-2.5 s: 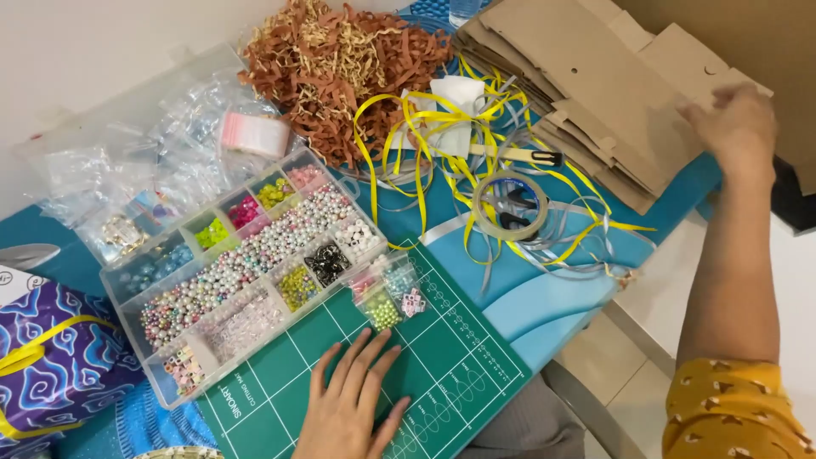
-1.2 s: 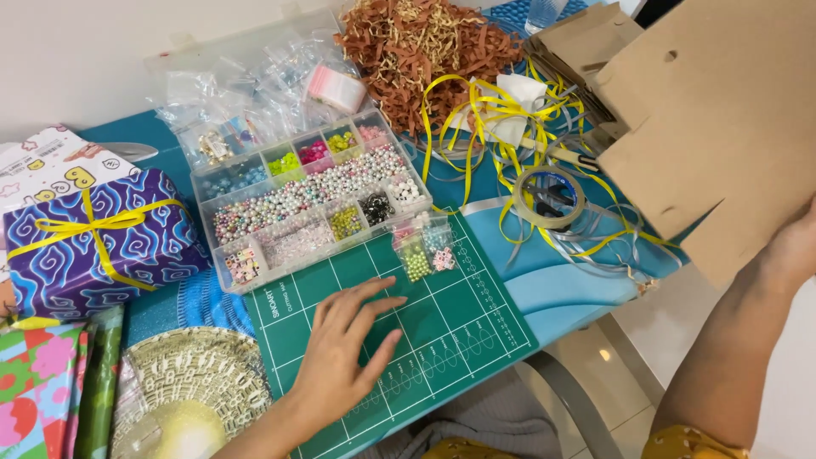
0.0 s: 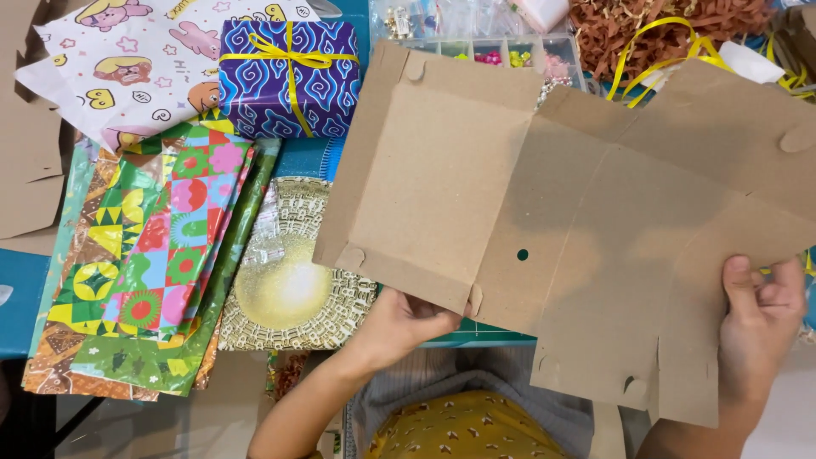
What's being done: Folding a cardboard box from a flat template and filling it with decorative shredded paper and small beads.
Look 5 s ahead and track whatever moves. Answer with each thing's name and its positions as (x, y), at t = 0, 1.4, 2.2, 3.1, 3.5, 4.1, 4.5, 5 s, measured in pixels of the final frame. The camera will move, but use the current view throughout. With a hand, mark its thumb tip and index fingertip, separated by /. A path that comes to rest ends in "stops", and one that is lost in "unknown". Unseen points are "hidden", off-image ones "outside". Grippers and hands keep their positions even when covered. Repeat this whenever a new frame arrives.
brown cardboard box template: (567, 223) (437, 251) (436, 247) (434, 251) (431, 255) (439, 258) (437, 264) (432, 268)
left hand: (460, 319)/(469, 305) (476, 385)/(476, 322) (475, 283)/(470, 267) (545, 369)/(579, 301) (549, 335)/(581, 299) (534, 337)/(563, 300) (534, 320)/(546, 302) (544, 341)/(536, 246)
right hand: (736, 255)/(756, 234) (587, 378)/(564, 345) (575, 294)/(596, 262) (566, 183)/(568, 139) (566, 224)/(547, 221) (547, 192)/(540, 154) (571, 260)/(542, 240) (575, 267)/(585, 246)

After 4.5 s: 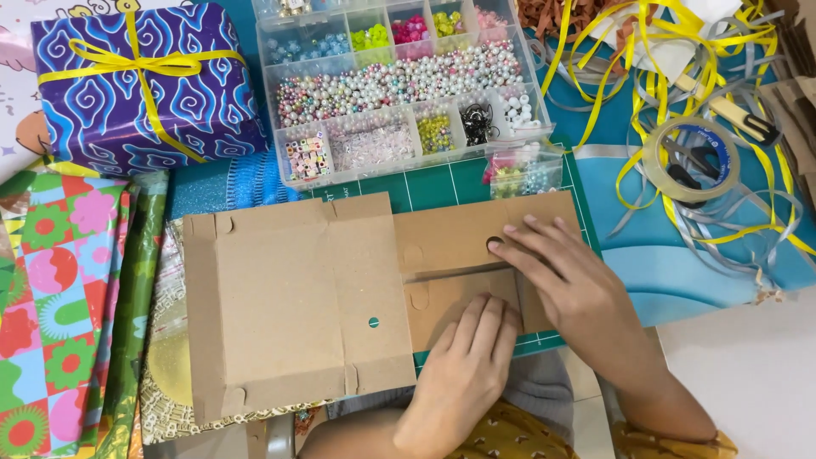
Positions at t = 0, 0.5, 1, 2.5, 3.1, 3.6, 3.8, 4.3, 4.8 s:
brown cardboard box template: (383, 291) (379, 295) (364, 327) (383, 312) (385, 312) (385, 309) (386, 312) (380, 323) (378, 319)
left hand: (499, 337)/(510, 311) (513, 350)/(491, 254) (489, 388)/(471, 298) (514, 362)/(493, 277) (517, 360)/(538, 305) (536, 360)/(543, 298) (532, 363)/(543, 300) (526, 367)/(532, 307) (526, 351)/(536, 311)
right hand: (531, 265)/(496, 247) (536, 268)/(544, 243) (550, 241)/(531, 213) (585, 313)/(568, 301) (539, 293)/(553, 224) (541, 290)/(536, 257) (540, 288)/(540, 262) (574, 298)/(560, 259) (531, 295)/(504, 236)

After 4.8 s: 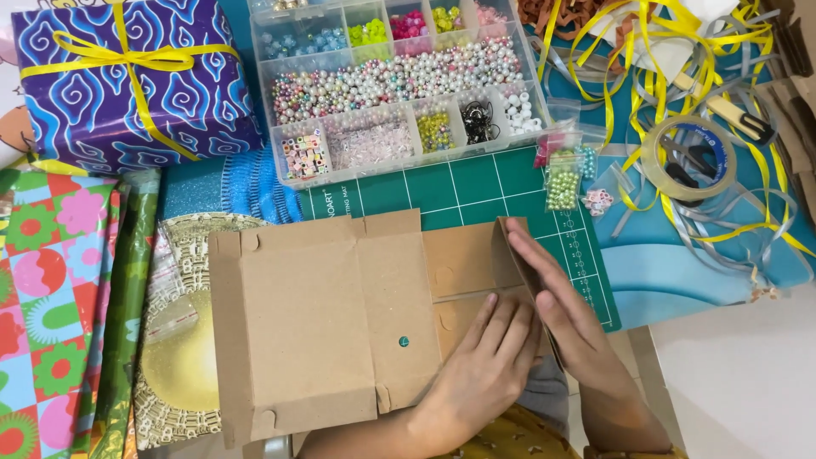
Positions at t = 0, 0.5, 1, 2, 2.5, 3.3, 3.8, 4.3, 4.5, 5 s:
brown cardboard box template: (380, 319) (377, 313) (383, 313) (383, 284) (385, 290) (385, 291) (386, 293) (390, 291) (396, 289) (397, 290)
left hand: (528, 349)/(538, 309) (468, 388)/(488, 345) (420, 388)/(406, 366) (404, 331)/(400, 326) (403, 361)/(344, 275) (331, 357)/(319, 243) (354, 354)/(268, 252) (354, 348)/(251, 263) (357, 350)/(243, 263) (344, 349)/(240, 265)
right hand: (536, 294)/(508, 234) (463, 313)/(464, 240) (474, 307)/(464, 241) (439, 339)/(408, 208) (433, 340)/(385, 231) (430, 340)/(385, 233) (432, 343)/(382, 244) stops

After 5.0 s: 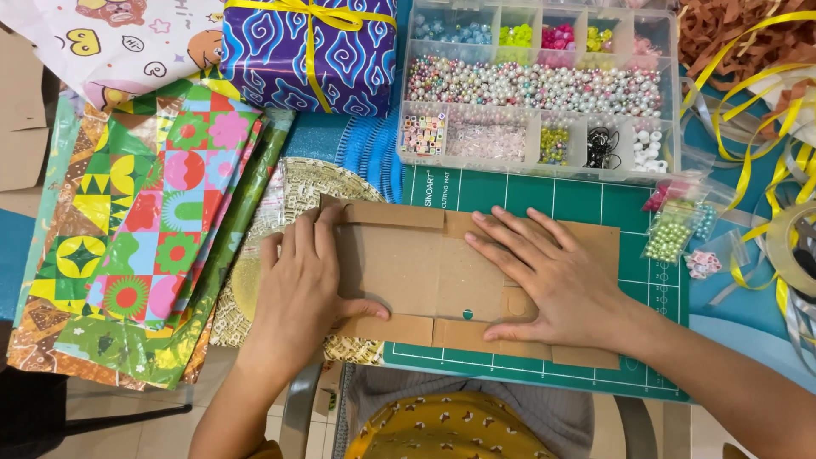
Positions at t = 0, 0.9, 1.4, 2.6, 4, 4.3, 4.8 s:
brown cardboard box template: (464, 280) (473, 281) (475, 280) (479, 289) (475, 314) (473, 315) (479, 312)
left hand: (397, 319)/(334, 212) (422, 337)/(358, 224) (427, 312)/(365, 202) (360, 298)/(311, 317) (367, 376)/(307, 337) (387, 359)/(332, 338) (404, 381)/(386, 341)
right hand: (482, 341)/(467, 235) (480, 340)/(464, 234) (478, 340)/(462, 234) (483, 336)/(471, 242) (472, 361)/(461, 264) (473, 363)/(458, 264) (474, 360)/(473, 291)

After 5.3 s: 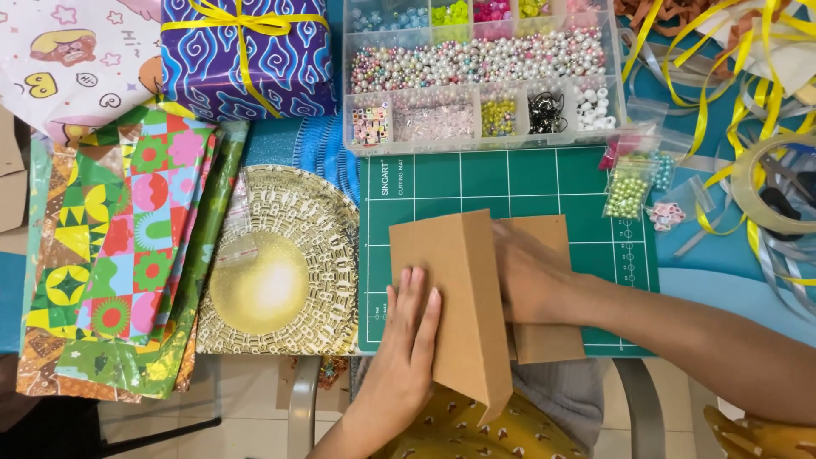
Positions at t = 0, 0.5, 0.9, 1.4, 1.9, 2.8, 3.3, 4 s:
brown cardboard box template: (474, 296) (481, 293) (487, 293) (490, 287) (487, 282) (489, 289) (477, 289) (433, 286)
left hand: (439, 337)/(437, 294) (506, 386)/(463, 281) (501, 327)/(468, 247) (518, 329)/(478, 232) (523, 347)/(454, 220) (509, 382)/(473, 243) (397, 345)/(349, 278) (465, 352)/(437, 295)
right hand: (445, 304)/(429, 268) (536, 222)/(497, 201) (507, 248)/(503, 208) (505, 245)/(516, 197) (462, 325)/(456, 234) (531, 301)/(543, 232) (512, 395)/(573, 279) (633, 338)/(656, 298)

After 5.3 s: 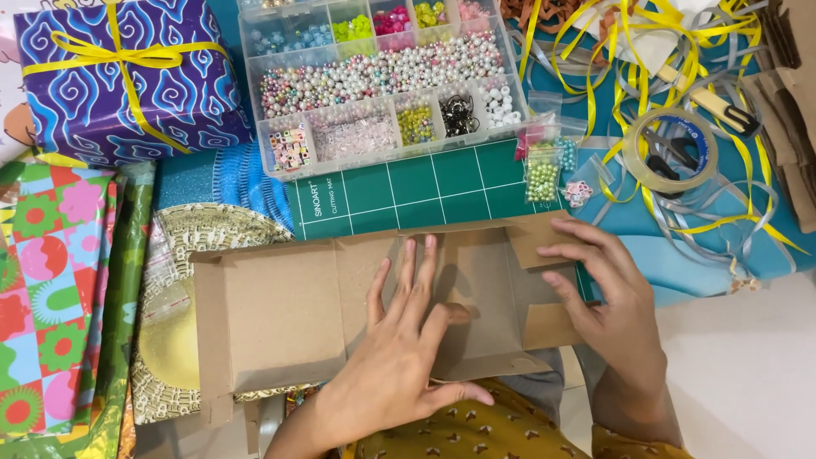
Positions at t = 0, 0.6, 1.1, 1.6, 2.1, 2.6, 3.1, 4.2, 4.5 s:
brown cardboard box template: (383, 310) (387, 307) (381, 306) (367, 298) (363, 299) (362, 297) (360, 298) (364, 298) (378, 298)
left hand: (495, 398)/(466, 310) (495, 391)/(453, 316) (500, 387)/(465, 302) (480, 370)/(502, 327) (495, 360)/(517, 334) (485, 360)/(520, 332) (489, 361)/(525, 335) (485, 348)/(497, 345) (413, 407)/(397, 354)
right hand: (552, 271)/(543, 252) (596, 323)/(595, 306) (553, 359)/(534, 346) (525, 364)/(510, 350) (515, 354)/(526, 352) (514, 362)/(518, 367) (521, 364)/(516, 366) (520, 348)/(525, 338) (542, 348)/(538, 331)

